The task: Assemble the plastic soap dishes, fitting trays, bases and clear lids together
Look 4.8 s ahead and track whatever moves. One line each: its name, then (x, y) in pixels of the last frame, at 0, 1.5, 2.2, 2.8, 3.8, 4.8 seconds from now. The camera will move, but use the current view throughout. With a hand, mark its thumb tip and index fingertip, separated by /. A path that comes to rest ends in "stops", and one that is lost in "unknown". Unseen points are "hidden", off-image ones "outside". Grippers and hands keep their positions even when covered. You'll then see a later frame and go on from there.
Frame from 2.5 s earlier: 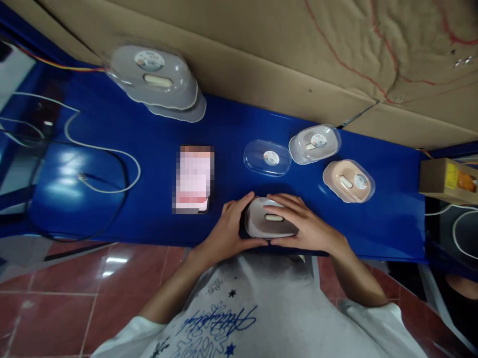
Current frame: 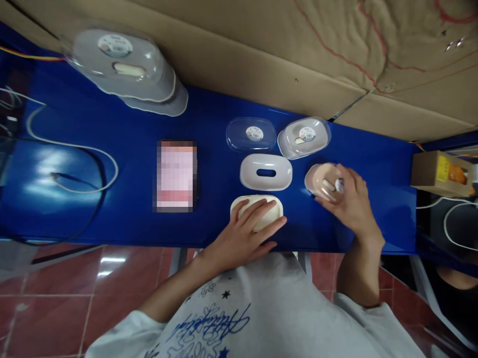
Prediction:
clear lid with sticker: (332, 184) (317, 221) (338, 203) (324, 177) (303, 159) (302, 159)
peach slotted tray: (326, 184) (310, 221) (328, 203) (304, 193) stops
left hand: (271, 237)/(284, 219) (304, 243)/(301, 199) (289, 236)/(301, 208) (290, 211)/(298, 187) (289, 222)/(295, 204) (253, 232)/(255, 205)
right hand: (317, 197)/(338, 165) (308, 242)/(312, 205) (322, 221)/(337, 185) (321, 199)/(323, 162) (308, 169)/(303, 150) (298, 200)/(286, 180)

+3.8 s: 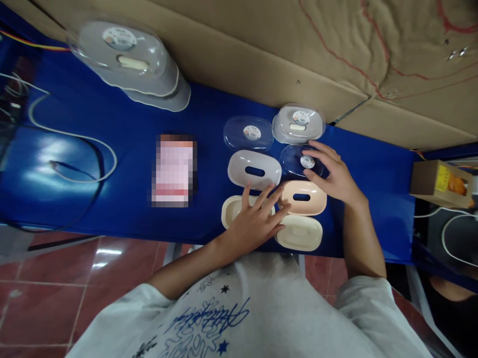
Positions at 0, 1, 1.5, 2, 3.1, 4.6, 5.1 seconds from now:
clear lid with sticker: (249, 133) (249, 133) (249, 133) (249, 133) (249, 133) (240, 200) (244, 196)
grey slotted tray: (255, 170) (255, 170) (255, 170) (255, 170) (234, 195) (233, 201) (239, 200)
cream soap dish base: (240, 213) (245, 213) (234, 217) (219, 219) (221, 199) hidden hidden
left hand: (284, 224)/(291, 206) (246, 231)/(250, 205) (239, 239)/(232, 201) (216, 225)/(227, 193) (206, 205)/(226, 180) (191, 193)/(239, 188) (211, 185)/(243, 183)
right hand: (305, 172)/(302, 152) (293, 201)/(282, 181) (248, 235)/(239, 212) (239, 234)/(225, 202) (243, 225)/(222, 214) (249, 227)/(236, 192) (248, 222)/(244, 186)

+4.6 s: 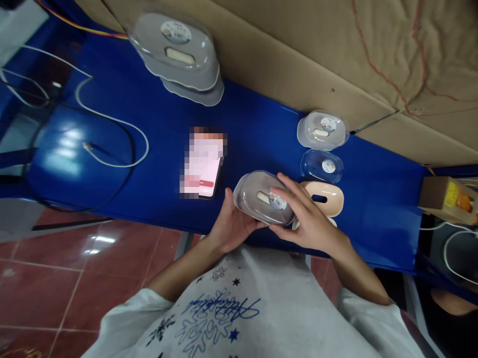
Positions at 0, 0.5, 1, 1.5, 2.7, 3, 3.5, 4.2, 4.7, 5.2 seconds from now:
clear lid with sticker: (268, 197) (270, 195) (264, 143) (267, 141) stops
grey slotted tray: (262, 198) (267, 198) (261, 146) (266, 143) stops
clear lid with sticker: (322, 166) (322, 166) (322, 166) (322, 166) (322, 166) (322, 166) (322, 166) (296, 188) (285, 198) (283, 202)
peach slotted tray: (323, 198) (323, 198) (323, 198) (323, 198) (280, 202) (275, 199) (277, 193) (280, 196) (279, 198) (278, 201)
cream soap dish base: (329, 223) (329, 223) (329, 223) (318, 229) (257, 204) (277, 200) (281, 193) (284, 198) hidden hidden
left hand: (229, 186)/(266, 186) (245, 180)/(270, 182) (251, 189)/(264, 179) (257, 191)/(267, 187) (252, 197)/(270, 194) (255, 199)/(265, 191) (256, 194)/(262, 179) (263, 194)/(269, 185) (258, 189)/(274, 189) (261, 189)/(276, 186)
right hand: (275, 224)/(270, 189) (270, 220)/(274, 184) (267, 167)/(261, 133) (299, 250)/(296, 240) (281, 227)/(274, 214) (279, 223)/(271, 206) (283, 216)/(274, 207) (301, 203)/(297, 192) (288, 223)/(277, 224) (277, 224)/(275, 209)

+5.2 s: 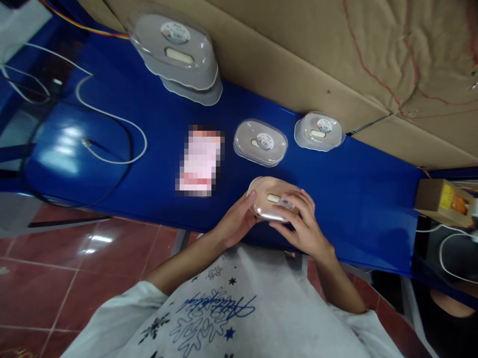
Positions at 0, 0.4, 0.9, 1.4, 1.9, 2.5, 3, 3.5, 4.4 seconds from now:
clear lid with sticker: (277, 200) (277, 199) (285, 194) (290, 178) (310, 153) (318, 128) stops
peach slotted tray: (273, 199) (273, 200) (281, 194) (288, 180) (307, 156) (314, 132) stops
clear lid with sticker: (321, 129) (321, 129) (321, 129) (320, 129) (338, 209) (290, 198) (304, 178) stops
grey slotted tray: (317, 133) (317, 133) (317, 133) (314, 134) (331, 208) (268, 208) (268, 214) (289, 206) (305, 197)
cream soap dish base: hidden hidden hidden hidden hidden (269, 208) (271, 214) (263, 224) (259, 220)
left hand: (256, 187)/(272, 185) (255, 186)/(272, 187) (270, 198)/(270, 182) (277, 219)/(295, 209) (305, 205)/(318, 183) (265, 226)/(259, 184) (263, 235)/(262, 191) (247, 236)/(257, 204) (236, 205)/(250, 201)
right hand: (272, 223)/(269, 207) (271, 223)/(279, 192) (280, 211)/(285, 186) (314, 152)/(327, 126) (325, 220)/(344, 203) (287, 217)/(295, 191) (268, 242)/(272, 204) (287, 224)/(285, 205) (268, 248)/(266, 223)

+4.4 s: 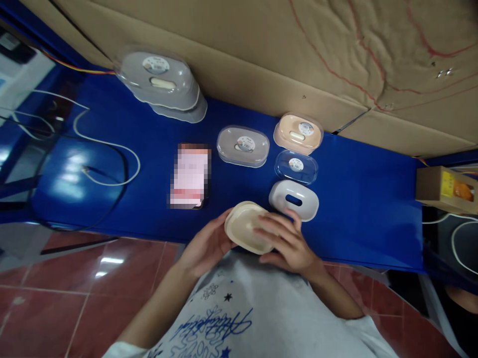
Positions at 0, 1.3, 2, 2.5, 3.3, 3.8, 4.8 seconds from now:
clear lid with sticker: (296, 166) (289, 181) (266, 201) (266, 194) (268, 195) (265, 196) (271, 201)
grey slotted tray: (294, 200) (258, 207) (262, 203) (263, 197) (266, 198) (263, 196) (262, 203)
cream soap dish base: (250, 228) (258, 207) hidden hidden hidden hidden hidden
left hand: (225, 215)/(242, 209) (236, 199)/(244, 190) (245, 195)/(252, 186) (243, 188)/(251, 181) (246, 189)/(254, 183) (243, 189)/(251, 182) (248, 207)/(259, 190)
right hand: (261, 255)/(257, 230) (292, 196)/(292, 181) (261, 223)/(265, 196) (267, 217)/(273, 192) (274, 220)/(272, 202) (272, 220)/(269, 203) (277, 224)/(278, 212)

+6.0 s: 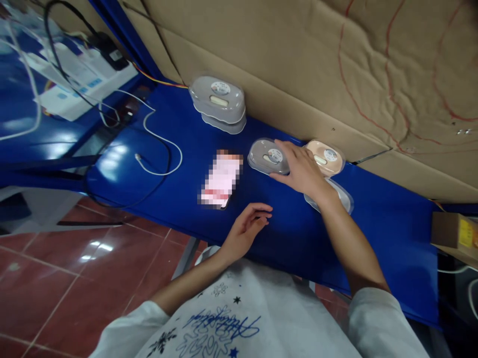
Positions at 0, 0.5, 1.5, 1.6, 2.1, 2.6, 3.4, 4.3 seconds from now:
clear lid with sticker: (270, 156) (283, 209) (270, 163) (276, 173) (293, 198) (286, 202) (285, 170) (274, 145)
grey slotted tray: (267, 158) (267, 158) (267, 165) (272, 176) (280, 197) (270, 205) (278, 180) (280, 182)
cream soap dish base: hidden hidden hidden hidden hidden (258, 206) (253, 220) (251, 215)
left hand: (267, 215)/(270, 209) (258, 202)/(260, 187) (257, 211)/(259, 198) (254, 204)/(257, 192) (264, 206)/(270, 198) (263, 211)/(263, 193) (251, 237)/(232, 199) (245, 218)/(247, 204)
right hand: (273, 174)/(276, 142) (281, 229)/(290, 202) (271, 184)/(276, 151) (273, 196)/(282, 162) (279, 219)/(298, 188) (280, 224)/(293, 193) (280, 191)/(294, 158) (276, 200)/(279, 182)

